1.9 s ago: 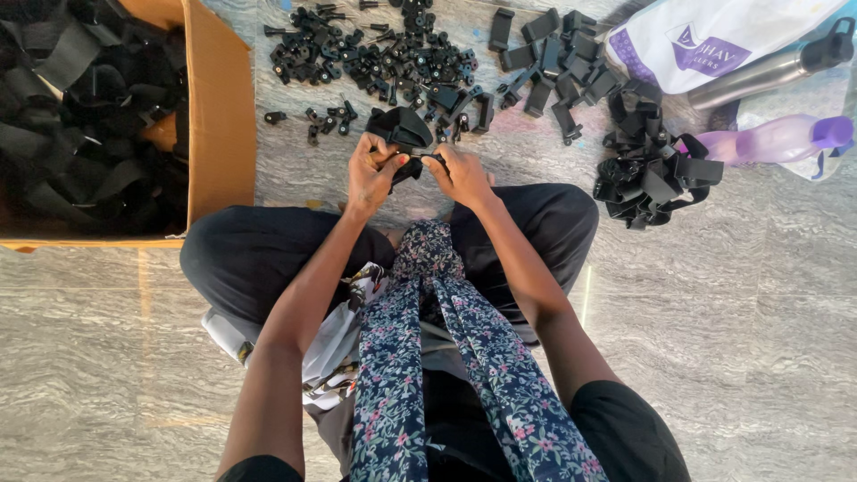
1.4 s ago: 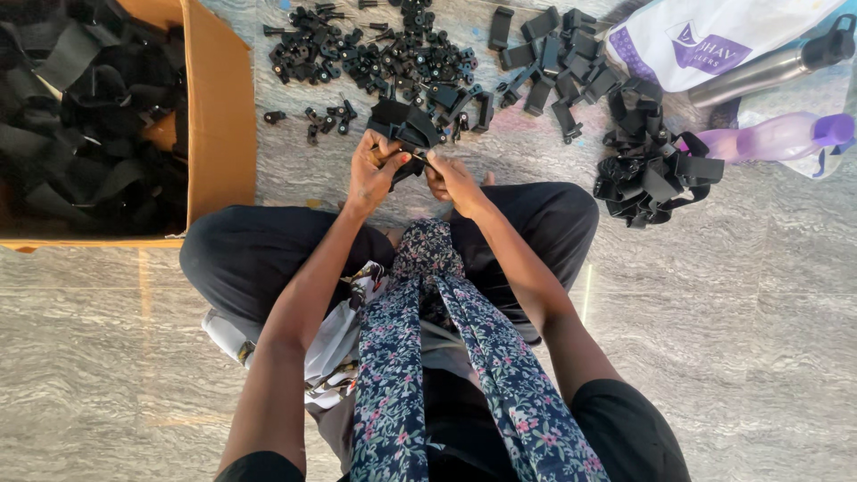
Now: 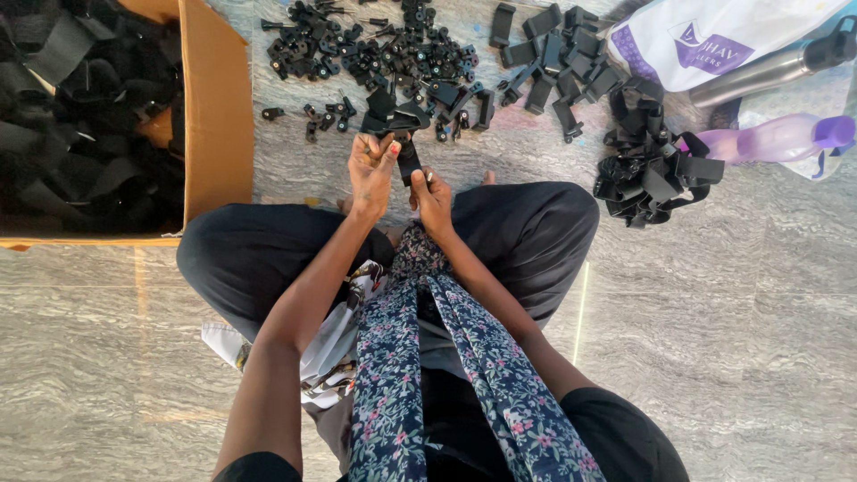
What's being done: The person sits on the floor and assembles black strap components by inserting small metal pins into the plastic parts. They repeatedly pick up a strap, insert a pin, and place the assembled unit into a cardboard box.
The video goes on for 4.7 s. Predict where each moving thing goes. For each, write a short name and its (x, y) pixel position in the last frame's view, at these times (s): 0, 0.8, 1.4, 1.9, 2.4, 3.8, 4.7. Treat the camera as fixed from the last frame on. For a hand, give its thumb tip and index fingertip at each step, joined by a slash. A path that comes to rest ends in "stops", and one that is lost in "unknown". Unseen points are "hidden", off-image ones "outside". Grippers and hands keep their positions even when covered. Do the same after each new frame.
left hand: (395, 147)/(377, 151) (406, 154)/(381, 137) (402, 148)/(379, 133) (395, 146)/(370, 138) (401, 152)/(378, 145) (401, 156)/(381, 145) (402, 157)/(388, 152)
right hand: (417, 171)/(412, 184) (433, 169)/(426, 186) (422, 174)/(419, 186) (424, 151)/(424, 141) (420, 156)/(422, 146) (419, 161)/(422, 152) (423, 165)/(432, 165)

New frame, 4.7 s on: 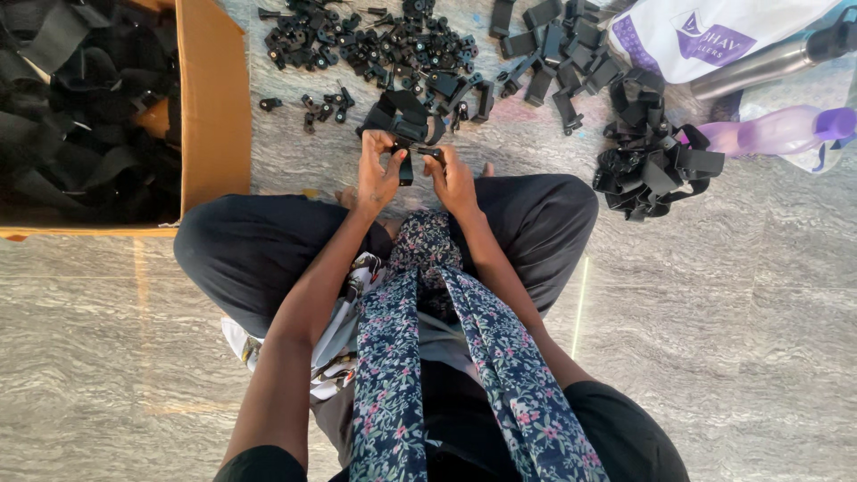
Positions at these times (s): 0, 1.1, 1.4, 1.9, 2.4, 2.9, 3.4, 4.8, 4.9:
black head strap with mount: (403, 118) (402, 117) (403, 118) (402, 118) (402, 119) (402, 118) (404, 118) (287, 92) (309, 101)
black plastic phone clamp: (404, 169) (402, 168) (401, 166) (401, 166) (402, 168) (400, 170) (400, 178) (404, 117) (409, 113)
left hand: (404, 150)/(389, 145) (404, 147)/(385, 139) (401, 146)/(384, 138) (403, 148)/(384, 139) (404, 150)/(387, 143) (404, 150)/(385, 143) (407, 147)/(384, 141) (241, 49)/(269, 43) (265, 59)/(290, 56)
right hand: (426, 158)/(434, 158) (430, 162)/(434, 148) (426, 162)/(432, 148) (423, 166)/(432, 159) (425, 162)/(436, 149) (428, 152)/(429, 149) (429, 155)/(430, 158) (414, 118)/(422, 106) (417, 117)/(423, 104)

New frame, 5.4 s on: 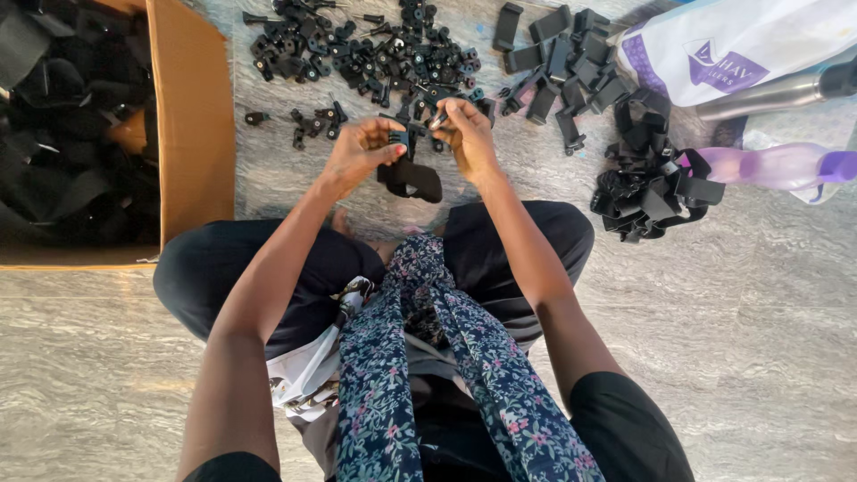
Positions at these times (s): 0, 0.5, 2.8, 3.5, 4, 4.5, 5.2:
black head strap with mount: (407, 170) (384, 159) (275, 55) (375, 155) (385, 147) (376, 144) (389, 167)
black plastic phone clamp: hidden hidden (455, 139) (434, 167) (434, 168) (427, 174) (435, 164)
left hand: (402, 149)/(400, 133) (374, 132)/(375, 124) (139, 2)/(170, 13) (347, 98)/(354, 115) (395, 144)/(383, 131) (370, 120)/(367, 125) (402, 150)/(396, 139)
right hand: (450, 106)/(442, 105) (395, 168)/(398, 154) (457, 106)/(446, 110) (414, 151)/(409, 149) (412, 153)/(408, 134) (398, 169)/(399, 143) (423, 142)/(423, 138)

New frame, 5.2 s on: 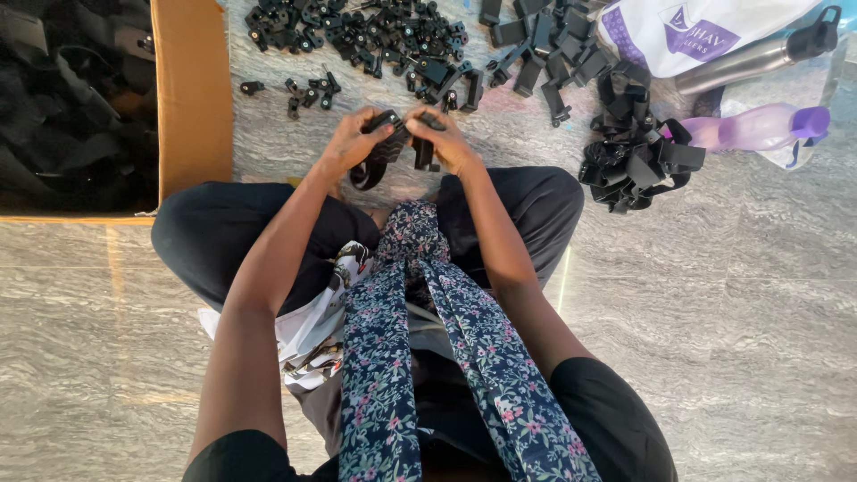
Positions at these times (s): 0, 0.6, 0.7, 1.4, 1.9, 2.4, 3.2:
black head strap with mount: (379, 147) (368, 152) (372, 153) (370, 154) (362, 148) (360, 151) (355, 146)
black plastic phone clamp: (426, 145) (426, 105) (419, 104) (421, 128) (419, 125) (418, 131) (415, 137)
right hand: (414, 121)/(414, 118) (438, 94)/(433, 94) (433, 97)/(433, 93) (431, 104)/(405, 100) (423, 100)/(409, 94) (417, 106)/(406, 104) (415, 111)/(404, 113)

